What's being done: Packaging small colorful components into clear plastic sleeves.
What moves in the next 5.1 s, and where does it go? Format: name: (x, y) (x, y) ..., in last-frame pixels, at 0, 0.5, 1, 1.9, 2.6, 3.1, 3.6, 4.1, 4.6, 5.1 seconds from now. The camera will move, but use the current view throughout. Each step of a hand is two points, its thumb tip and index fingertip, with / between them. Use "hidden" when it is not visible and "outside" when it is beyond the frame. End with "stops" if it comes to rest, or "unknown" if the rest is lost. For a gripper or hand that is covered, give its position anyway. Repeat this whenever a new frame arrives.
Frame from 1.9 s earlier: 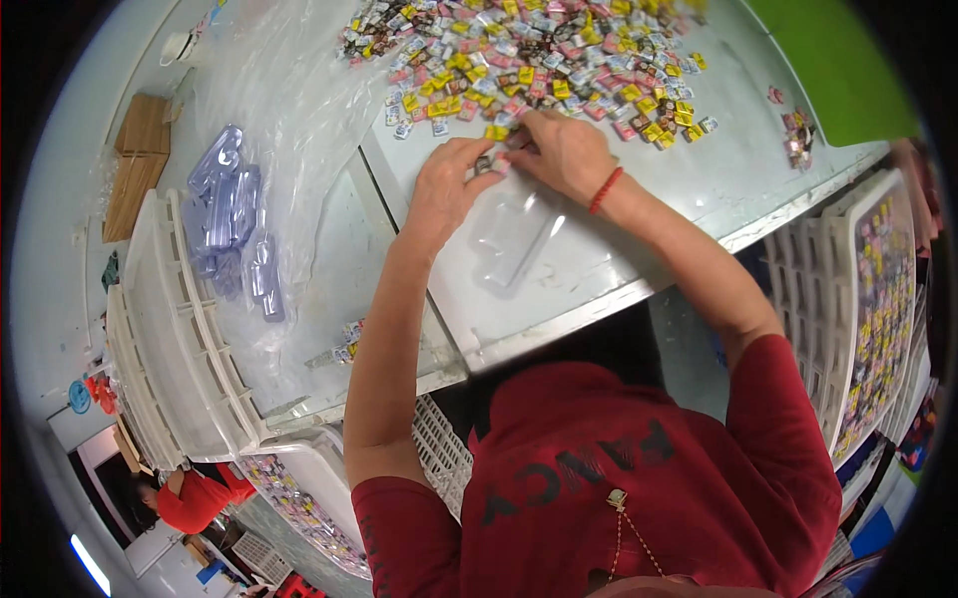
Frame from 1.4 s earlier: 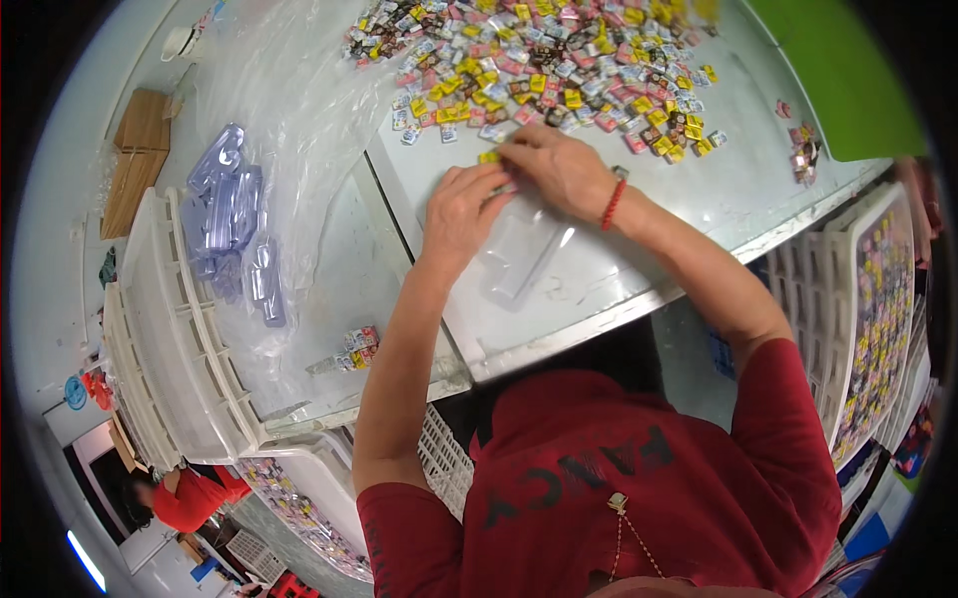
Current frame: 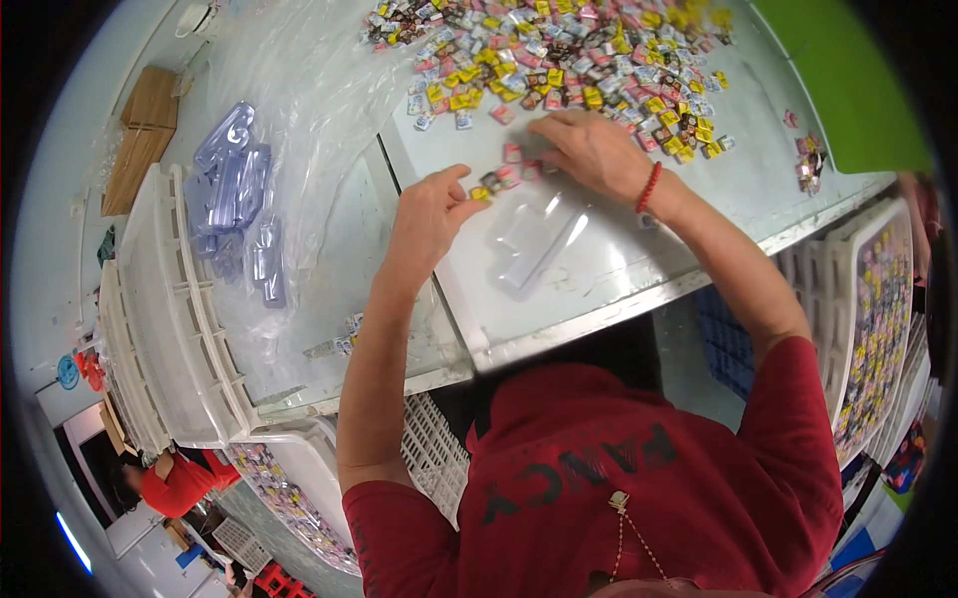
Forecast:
small yellow block: (479, 194) (483, 198) (483, 198) (483, 198) (484, 184) (482, 179) (484, 171) (483, 177) stops
small pink block: hidden hidden hidden (451, 201) (466, 196) (467, 187) (468, 186) (469, 186) (469, 186) hidden
left hand: (479, 202)/(467, 177) (441, 117)/(439, 102) (460, 105)/(457, 96) (457, 209)/(443, 188) (481, 205)/(471, 170) (487, 196)/(477, 162) (496, 187)/(487, 157) (551, 269)/(542, 238) (498, 226)/(474, 187) (500, 183)/(491, 161)
right hand: (544, 160)/(532, 134) (520, 138)/(520, 132) (554, 134)/(539, 110) (566, 165)/(551, 138) (549, 172)/(525, 141) (535, 168)/(521, 140) stops

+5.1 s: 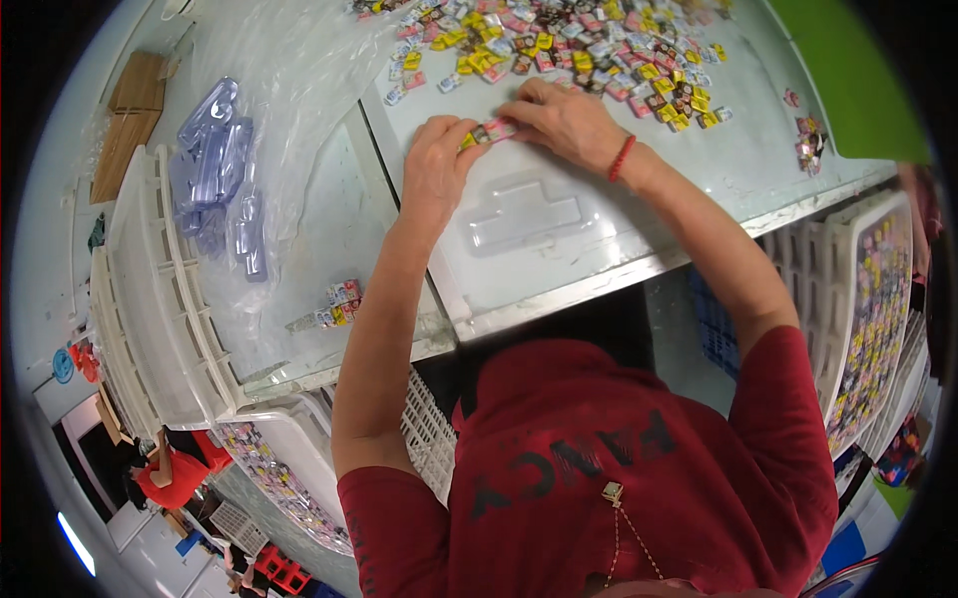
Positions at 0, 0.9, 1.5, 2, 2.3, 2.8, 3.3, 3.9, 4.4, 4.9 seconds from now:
small yellow block: (469, 141) (503, 224) (495, 225) (495, 225) (495, 225) (495, 225) (495, 225) (495, 225) hidden hidden
small brown block: (481, 135) (514, 219) (509, 219) (509, 219) (509, 219) (509, 219) (509, 219) (509, 219) (509, 219) hidden
small pink block: (494, 130) (527, 215) stops
small pink block: (507, 129) (540, 213) stops
left hand: (482, 145)/(472, 122) (511, 237)/(508, 212) (520, 247)/(486, 198) (475, 238)/(464, 222) (475, 234)/(470, 220) (481, 237)/(475, 221) (487, 228)/(479, 215) (485, 230)/(478, 211) (535, 264)/(494, 196) (533, 256)/(520, 187)
right hand: (518, 130)/(503, 106) (557, 225)/(549, 192) (534, 274)/(558, 209) stops

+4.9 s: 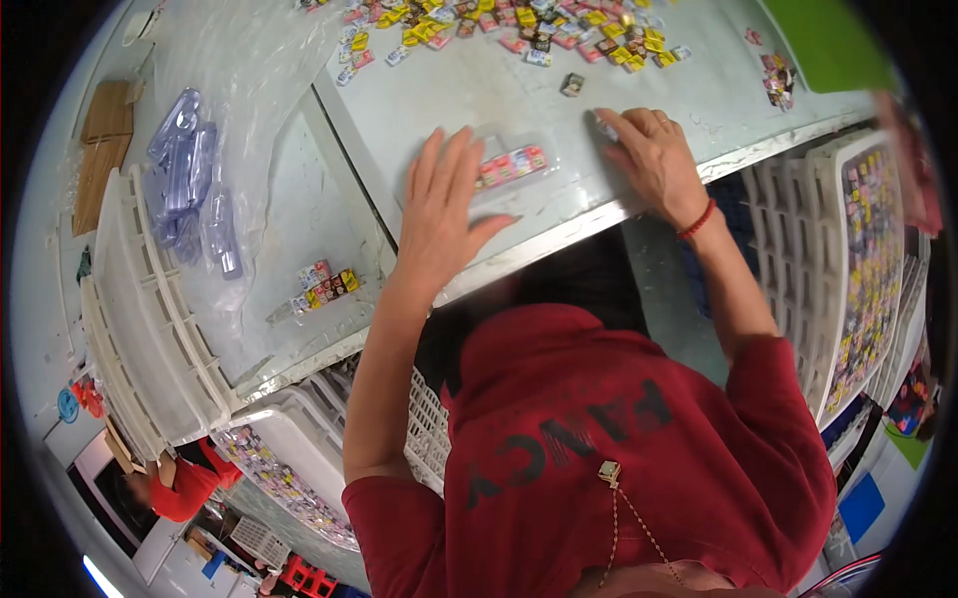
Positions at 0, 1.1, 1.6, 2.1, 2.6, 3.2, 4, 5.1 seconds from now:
small yellow block: hidden hidden (617, 62) (623, 88) (623, 86) (593, 110) (599, 113) (482, 143)
small yellow block: hidden hidden hidden (653, 104) (643, 91) (625, 99) stops
small brown block: hidden hidden hidden hidden hidden (593, 51) (639, 116) hidden
left hand: (503, 216)/(479, 146) (541, 216)/(545, 155) (558, 109)/(568, 83) (566, 123)/(574, 99) (576, 111)/(580, 79) (566, 102)/(566, 82) (592, 120)/(603, 98) (482, 166)/(483, 146)
right hand: (617, 145)/(607, 113) (605, 153)/(605, 124) (622, 72)/(627, 53) (649, 116)/(645, 95) (618, 108)/(640, 60) (602, 58)/(605, 41) (647, 128)/(651, 110) (515, 150)/(496, 132)

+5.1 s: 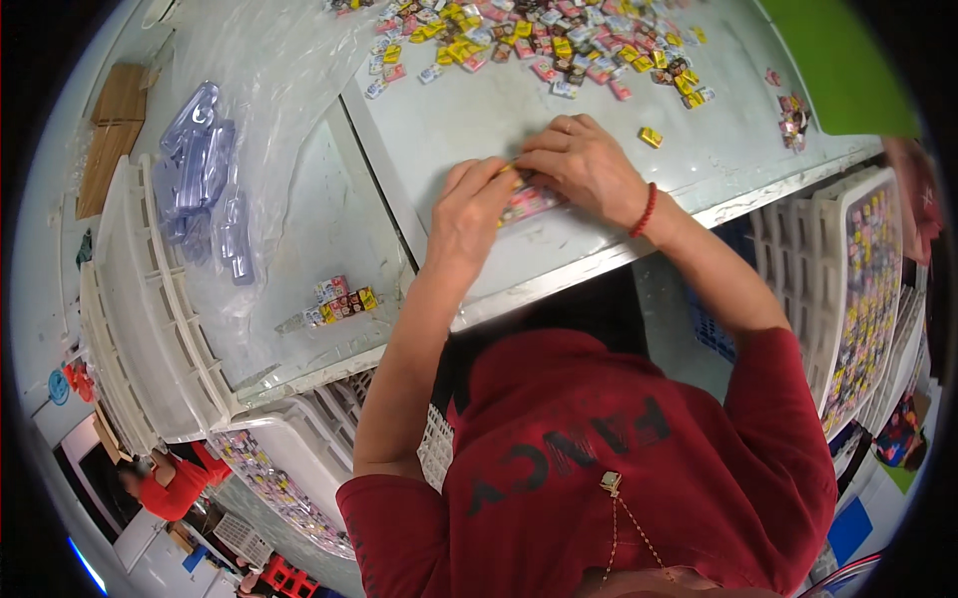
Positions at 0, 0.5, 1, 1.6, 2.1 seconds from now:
clear plastic blister tray: (524, 200) (524, 200) (524, 200) (403, 254) (349, 286)
small yellow block: hidden hidden (491, 216) (379, 267) (331, 296)
small brown block: hidden hidden (506, 209) (393, 263) (340, 295)
small pink block: hidden hidden (520, 203) (409, 258) (353, 290)
small pink block: hidden hidden (535, 198) (424, 253) (365, 286)
small pink block: hidden hidden (474, 221) (363, 273) (322, 300)
small brown block: hidden hidden (495, 187) (385, 236) (333, 272)
small yellow block: (507, 170) (512, 177) (510, 180) (398, 230) (345, 268)
small brown block: hidden hidden (526, 174) (413, 226) (355, 265)
left hand: (506, 194)/(509, 174) (508, 213)/(508, 188) (448, 229)/(426, 205) (348, 281)/(339, 263) (309, 300)/(305, 291)
right hand: (539, 179)/(523, 161) (538, 207)/(524, 184) (587, 180)/(584, 151) (478, 237)/(463, 211) (396, 276)/(387, 254)

